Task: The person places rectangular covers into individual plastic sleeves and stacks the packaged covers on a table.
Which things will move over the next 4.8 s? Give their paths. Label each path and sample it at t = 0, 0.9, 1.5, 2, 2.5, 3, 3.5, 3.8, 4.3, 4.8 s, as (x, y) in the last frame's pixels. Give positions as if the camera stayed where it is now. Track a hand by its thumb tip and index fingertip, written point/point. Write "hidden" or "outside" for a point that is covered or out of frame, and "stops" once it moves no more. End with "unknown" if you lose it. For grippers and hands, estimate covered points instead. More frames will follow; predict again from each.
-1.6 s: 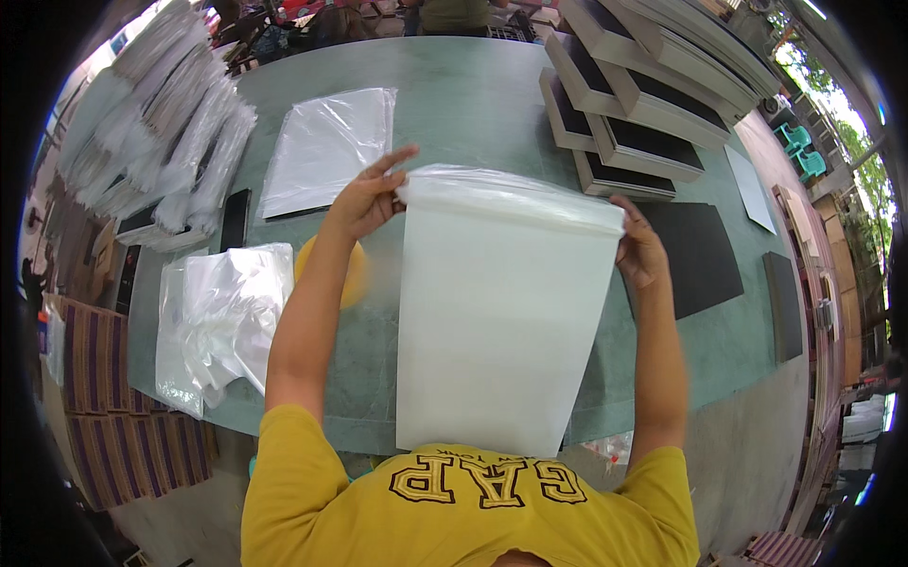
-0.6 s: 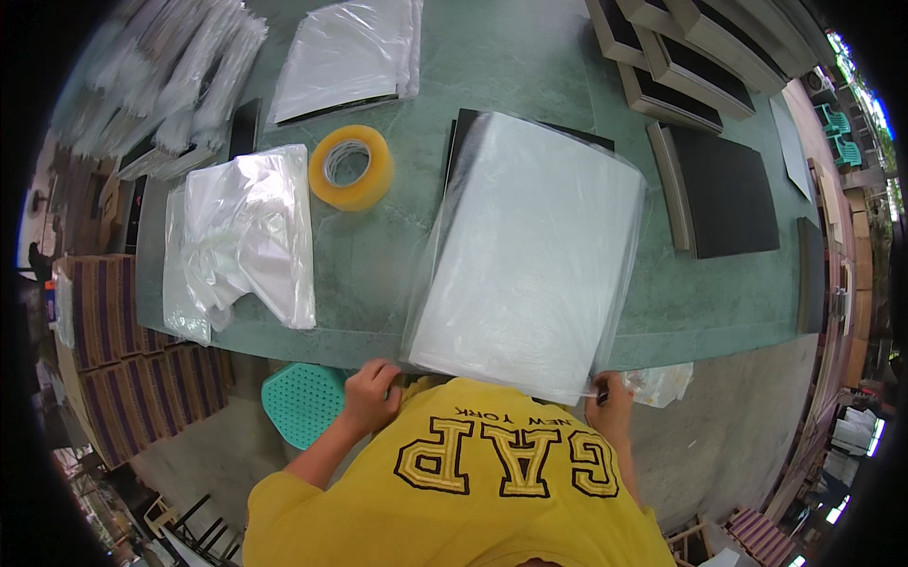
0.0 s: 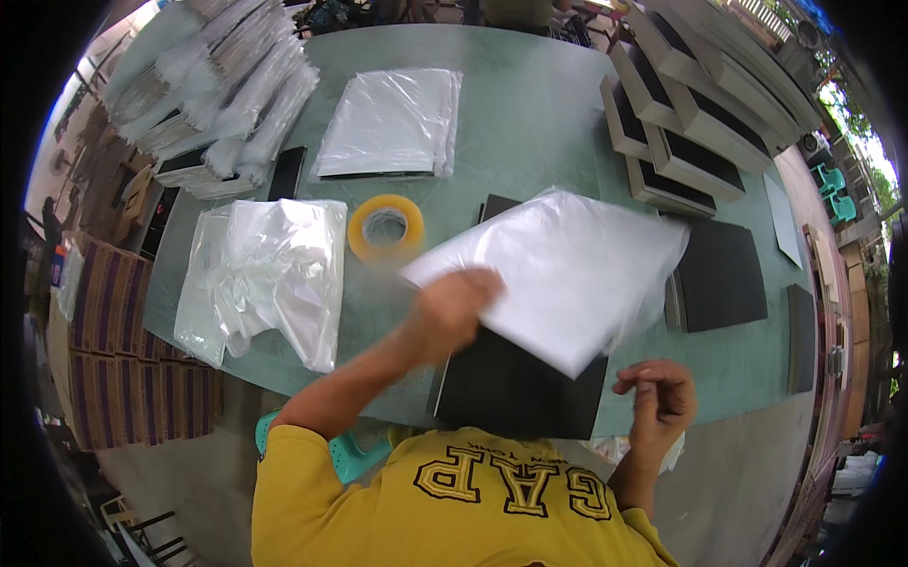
black and white rectangular cover: (556, 276) (394, 125) stops
clear plastic sleeve: (562, 274) (396, 121) stops
clear plastic sleeve: (277, 276) (277, 276) (294, 267) (261, 226) (490, 323) (499, 343) (518, 336) (520, 337) (509, 333) (541, 318)
clear plastic sleeve: hidden hidden hidden hidden (459, 311) (481, 337) (497, 334) (505, 333) (506, 331) (326, 292)
left hand: (476, 306)/(494, 287) (384, 192)/(381, 182) (315, 245)/(302, 244) (212, 186)/(218, 195) (560, 297)/(556, 263) (541, 294)/(535, 257) (535, 290)/(528, 257) (546, 285)/(540, 263) (598, 338)/(604, 311) (246, 270)/(234, 254)
right hand: (643, 376)/(644, 375) (546, 369)/(541, 369) (549, 362)/(549, 360) (556, 368)/(556, 365) (547, 353)/(550, 336) (591, 307)/(568, 301) (622, 351)/(609, 344) (614, 351)/(609, 344) (614, 317)/(603, 320) (655, 356)/(644, 352)

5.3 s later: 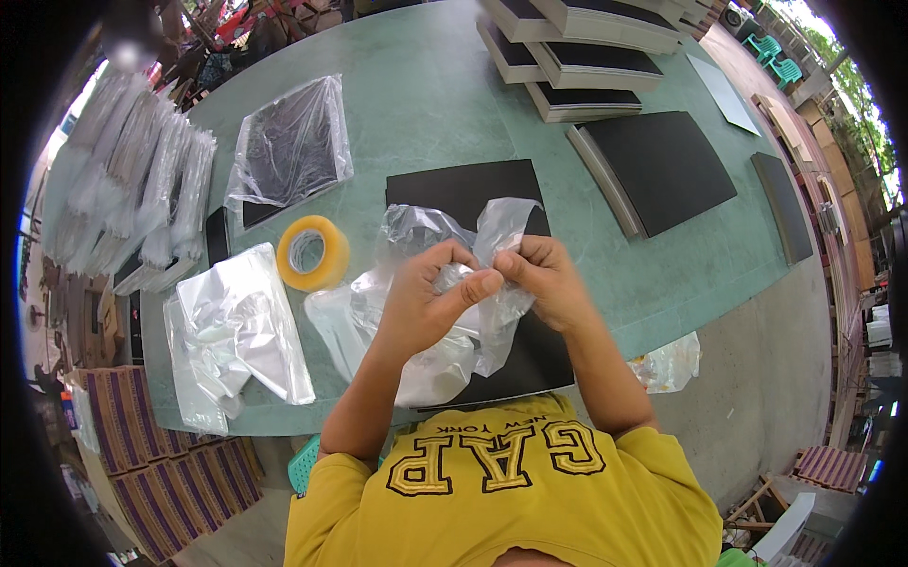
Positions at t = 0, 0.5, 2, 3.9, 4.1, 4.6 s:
black and white rectangular cover: (480, 281) (480, 281) (480, 281) (490, 266) (490, 260) (480, 274)
clear plastic sleeve: (461, 276) (440, 253) (488, 280) (486, 142) (483, 144) (469, 236)
left hand: (494, 289)/(472, 283) (329, 258)/(321, 257) (410, 369)/(398, 349) (341, 161)/(344, 143) (322, 153)/(331, 137) (404, 314)/(396, 326)
right hand: (495, 262)/(493, 266) (575, 236)/(570, 255) (573, 231)/(567, 219) (624, 141)/(605, 121) (625, 156)/(607, 133) (577, 301)/(587, 316)

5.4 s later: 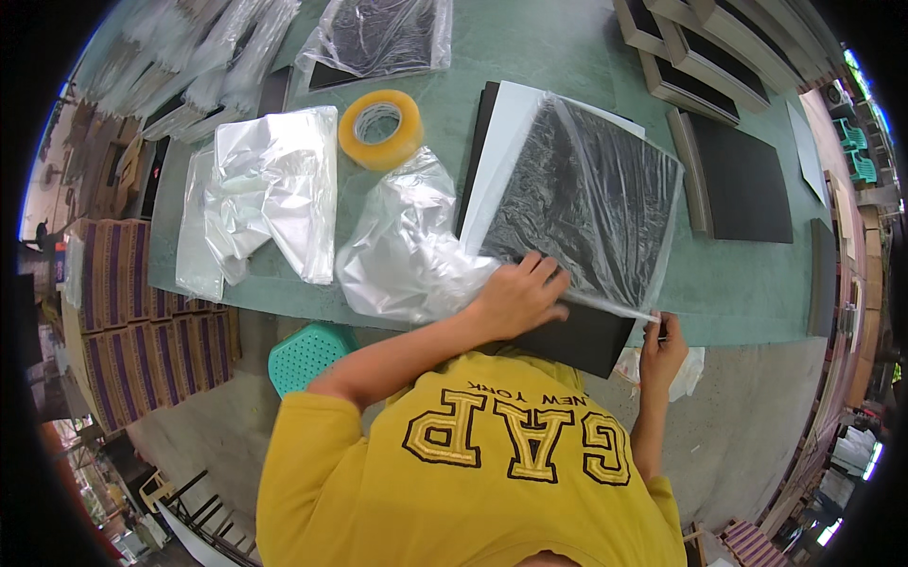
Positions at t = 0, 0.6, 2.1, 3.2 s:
black and white rectangular cover: (579, 234) (522, 219) (386, 12) (386, 12)
clear plastic sleeve: (585, 206) (522, 219) (386, 12) (386, 12)
clear plastic sleeve: (406, 244) (406, 244) (403, 161) (515, 231)
left hand: (544, 299)/(545, 278) (417, 352)/(422, 333) (379, 63)/(385, 69) (605, 194)/(597, 166)
right hand: (649, 327)/(654, 321) (631, 348)/(630, 347) (604, 255)/(595, 254) (600, 230)/(605, 210)

